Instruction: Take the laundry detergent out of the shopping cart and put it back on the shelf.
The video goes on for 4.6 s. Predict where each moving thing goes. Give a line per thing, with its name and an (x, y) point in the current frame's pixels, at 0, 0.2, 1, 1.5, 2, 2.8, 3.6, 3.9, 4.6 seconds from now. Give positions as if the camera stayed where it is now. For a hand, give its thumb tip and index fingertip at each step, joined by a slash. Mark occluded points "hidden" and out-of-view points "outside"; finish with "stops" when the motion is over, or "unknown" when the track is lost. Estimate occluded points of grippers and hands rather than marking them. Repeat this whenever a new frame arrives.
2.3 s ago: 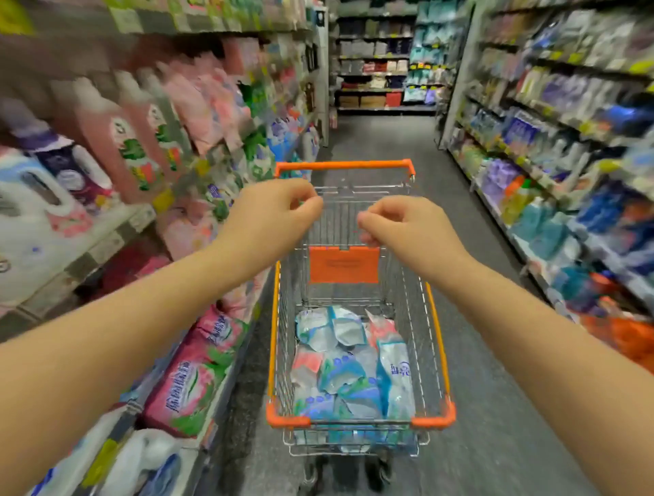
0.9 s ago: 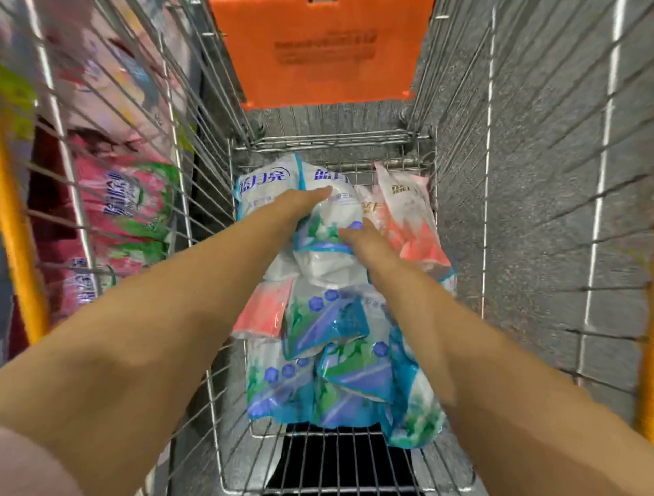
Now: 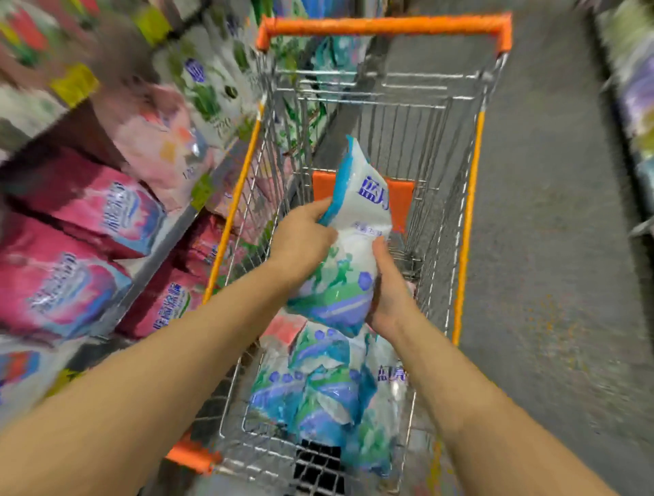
blue and white detergent pouch: (345, 245) (319, 231) hidden hidden hidden hidden hidden hidden hidden
left hand: (338, 238)/(352, 208) (298, 220)/(301, 160) unknown
right hand: (367, 235)/(335, 239) (346, 217)/(313, 225) unknown

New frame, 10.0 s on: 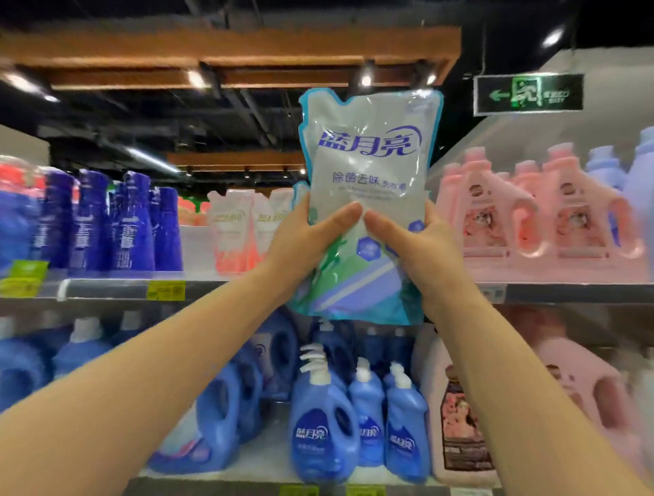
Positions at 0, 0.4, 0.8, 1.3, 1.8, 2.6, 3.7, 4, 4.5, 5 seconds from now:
blue and white detergent pouch: (366, 207) (350, 164) (368, 216) (381, 239) (382, 240) (377, 237) (367, 225) stops
left hand: (372, 210)/(358, 191) (346, 177)/(338, 167) (357, 221)/(356, 216) (364, 249)/(352, 226) (364, 257)/(354, 232) (359, 260)/(350, 241) (414, 253)/(415, 260) (558, 318)/(564, 312) unknown
right hand: (364, 217)/(382, 196) (341, 183)/(360, 167) (348, 224)/(361, 207) (363, 253)/(381, 232) (371, 267)/(393, 233) (368, 265)/(388, 235) (420, 256)/(417, 260) (551, 325)/(544, 335) unknown

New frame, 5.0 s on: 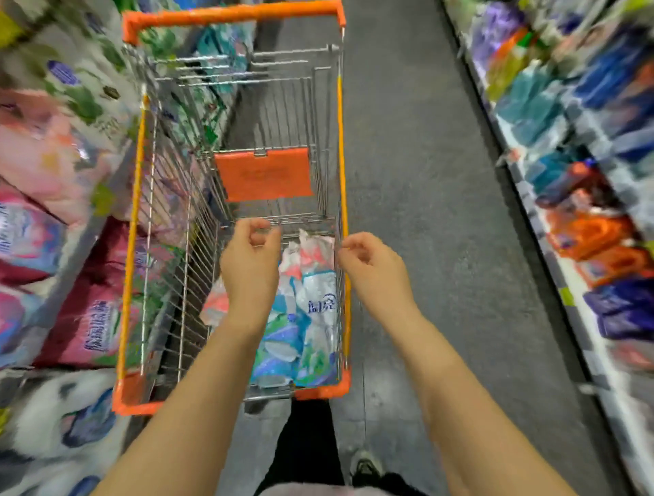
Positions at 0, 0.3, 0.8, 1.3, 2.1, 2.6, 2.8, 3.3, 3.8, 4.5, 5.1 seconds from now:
blue and white detergent pouch: (319, 325) (319, 325) (313, 306) (293, 282) hidden hidden hidden hidden hidden hidden hidden
left hand: (275, 227)/(271, 224) (290, 260)/(273, 256) (303, 290)/(304, 295) (285, 290)/(290, 299) unknown
right hand: (339, 247)/(334, 243) (303, 253)/(312, 242) (308, 283)/(326, 273) (297, 269)/(315, 253) unknown

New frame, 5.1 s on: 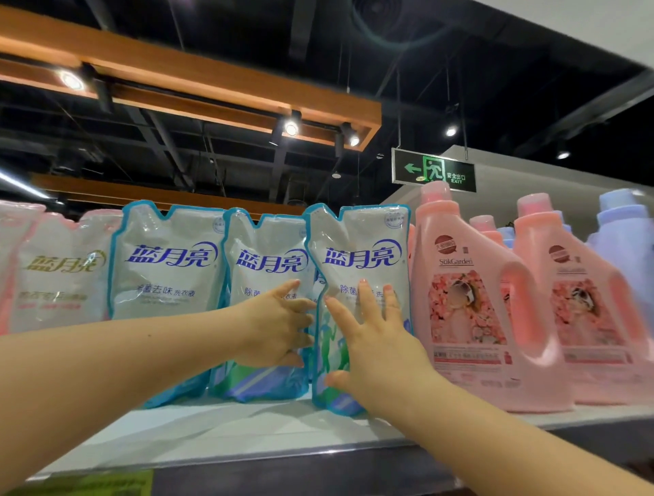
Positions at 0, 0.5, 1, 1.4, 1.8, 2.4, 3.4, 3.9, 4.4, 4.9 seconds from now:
blue and white detergent pouch: (360, 307) (353, 309) (347, 308) (345, 309) (350, 308) (396, 311) (396, 311) hidden hidden hidden
left hand: (299, 361)/(294, 347) (291, 360)/(276, 351) (298, 358)/(281, 348) (298, 348)/(293, 339) (259, 398)/(274, 361) (287, 360)/(280, 362) unknown
right hand: (321, 371)/(323, 288) (337, 382)/(327, 297) (331, 381)/(322, 296) (343, 354)/(319, 296) (333, 372)/(339, 284) (405, 372)/(403, 326) unknown

